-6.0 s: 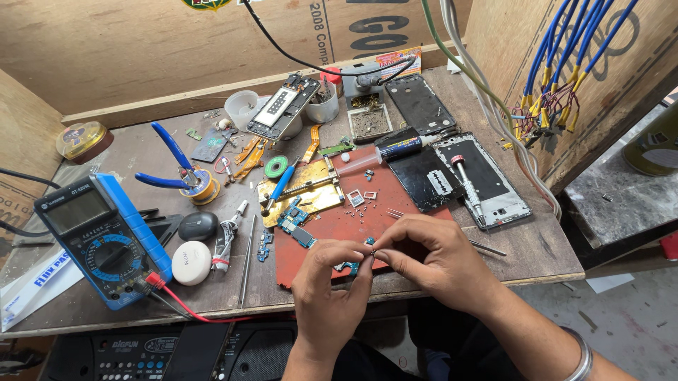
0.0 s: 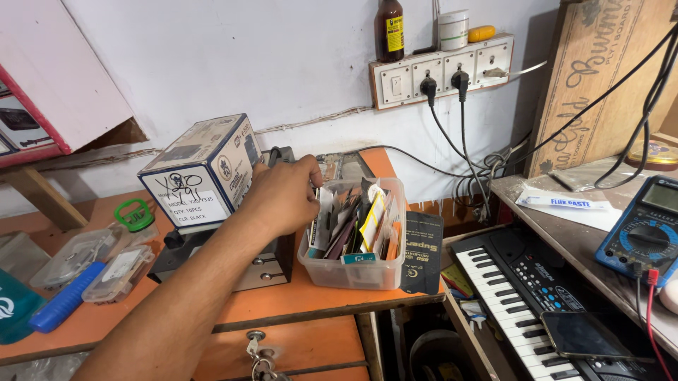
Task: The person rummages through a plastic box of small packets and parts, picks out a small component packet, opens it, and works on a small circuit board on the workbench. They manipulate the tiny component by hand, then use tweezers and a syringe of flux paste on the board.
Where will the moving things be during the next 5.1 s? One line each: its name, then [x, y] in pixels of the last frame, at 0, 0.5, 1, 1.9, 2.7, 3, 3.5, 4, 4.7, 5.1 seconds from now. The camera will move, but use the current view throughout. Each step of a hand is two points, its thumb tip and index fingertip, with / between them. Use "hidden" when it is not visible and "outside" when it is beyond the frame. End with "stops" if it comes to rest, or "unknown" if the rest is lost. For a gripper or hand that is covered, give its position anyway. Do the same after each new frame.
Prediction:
small white packet with black and yellow label: [321, 203] [326, 205] [462, 310] outside outside outside outside outside outside outside
left hand: [309, 209]/[313, 188] [306, 201]/[304, 183] [456, 283]/[477, 238] outside outside outside outside outside outside outside

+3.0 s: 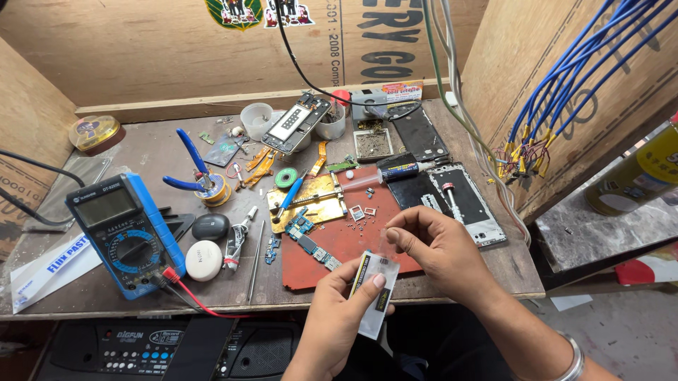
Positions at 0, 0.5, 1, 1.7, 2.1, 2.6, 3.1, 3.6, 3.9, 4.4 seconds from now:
small white packet with black and yellow label: [374, 292] [370, 293] [365, 295] [373, 303] [371, 306] [370, 306] [368, 299] [368, 302] stops
tiny component in clear wrapping: [387, 236] [378, 246] [367, 254] [383, 263] [384, 266] [387, 265] [379, 258] [383, 268] [388, 265] [381, 262]
left hand: [379, 278]/[384, 264] [377, 276]/[382, 268] [369, 274]/[376, 264] [378, 280]/[386, 272] [379, 283]/[386, 273] [379, 284]/[385, 277] [378, 275]/[383, 268] [378, 281]/[382, 276] [383, 285]/[386, 280] [379, 282]/[382, 267]
right hand: [392, 235]/[387, 230] [386, 255]/[384, 241] [383, 283]/[383, 269] [391, 260]/[388, 252] [393, 255]/[393, 257] [397, 251]/[396, 254] [385, 263]/[390, 256] [390, 259]/[396, 258] [392, 255]/[400, 256] [388, 255]/[391, 247]

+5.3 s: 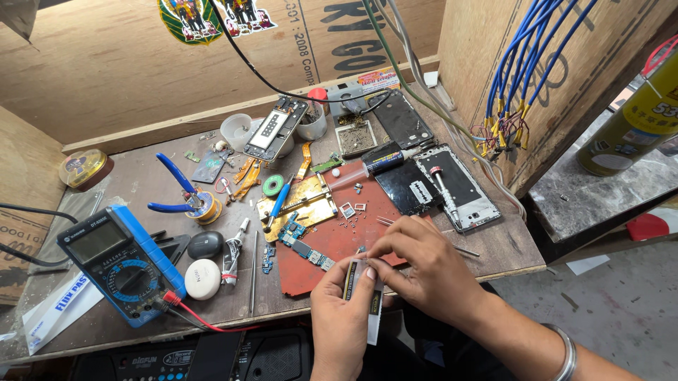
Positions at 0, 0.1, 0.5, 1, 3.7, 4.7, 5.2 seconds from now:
tiny component in clear wrapping: hidden hidden hidden [381, 234] hidden [364, 244] [372, 243]
left hand: [370, 268]/[375, 256] [369, 268]/[374, 255] [380, 274]/[378, 248] [375, 278]/[370, 249] outside outside [298, 372]/[281, 361]
right hand: [375, 268]/[378, 256] [382, 255]/[385, 249] [384, 246]/[383, 245] [390, 234]/[391, 230] [328, 362]/[329, 328] [370, 246]/[370, 235] [381, 247]/[376, 235]

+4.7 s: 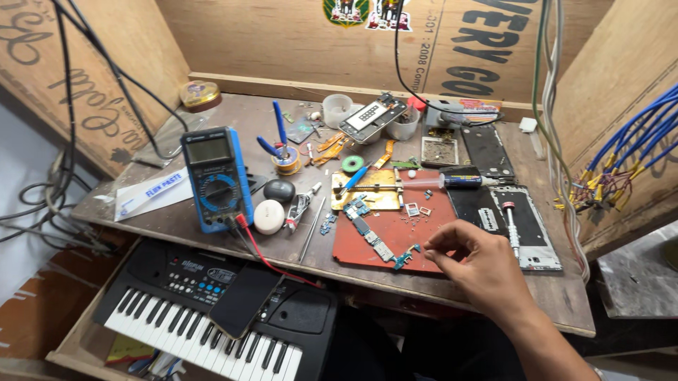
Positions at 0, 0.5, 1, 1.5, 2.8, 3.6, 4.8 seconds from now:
tiny component in clear wrapping: [422, 250] [427, 253] [430, 271] [413, 268] [411, 270] [410, 272] [406, 273]
left hand: [367, 378]/[365, 355] [335, 329]/[330, 311] [407, 283]/[403, 261] [405, 281]/[397, 260] [406, 279]/[405, 237] [404, 280]/[403, 247] [404, 281]/[403, 247]
right hand: [426, 253]/[430, 244] [435, 260]/[434, 247] [436, 275]/[444, 254] [423, 276]/[422, 264] [421, 280]/[418, 264] [420, 279]/[418, 265] [417, 281]/[431, 272]

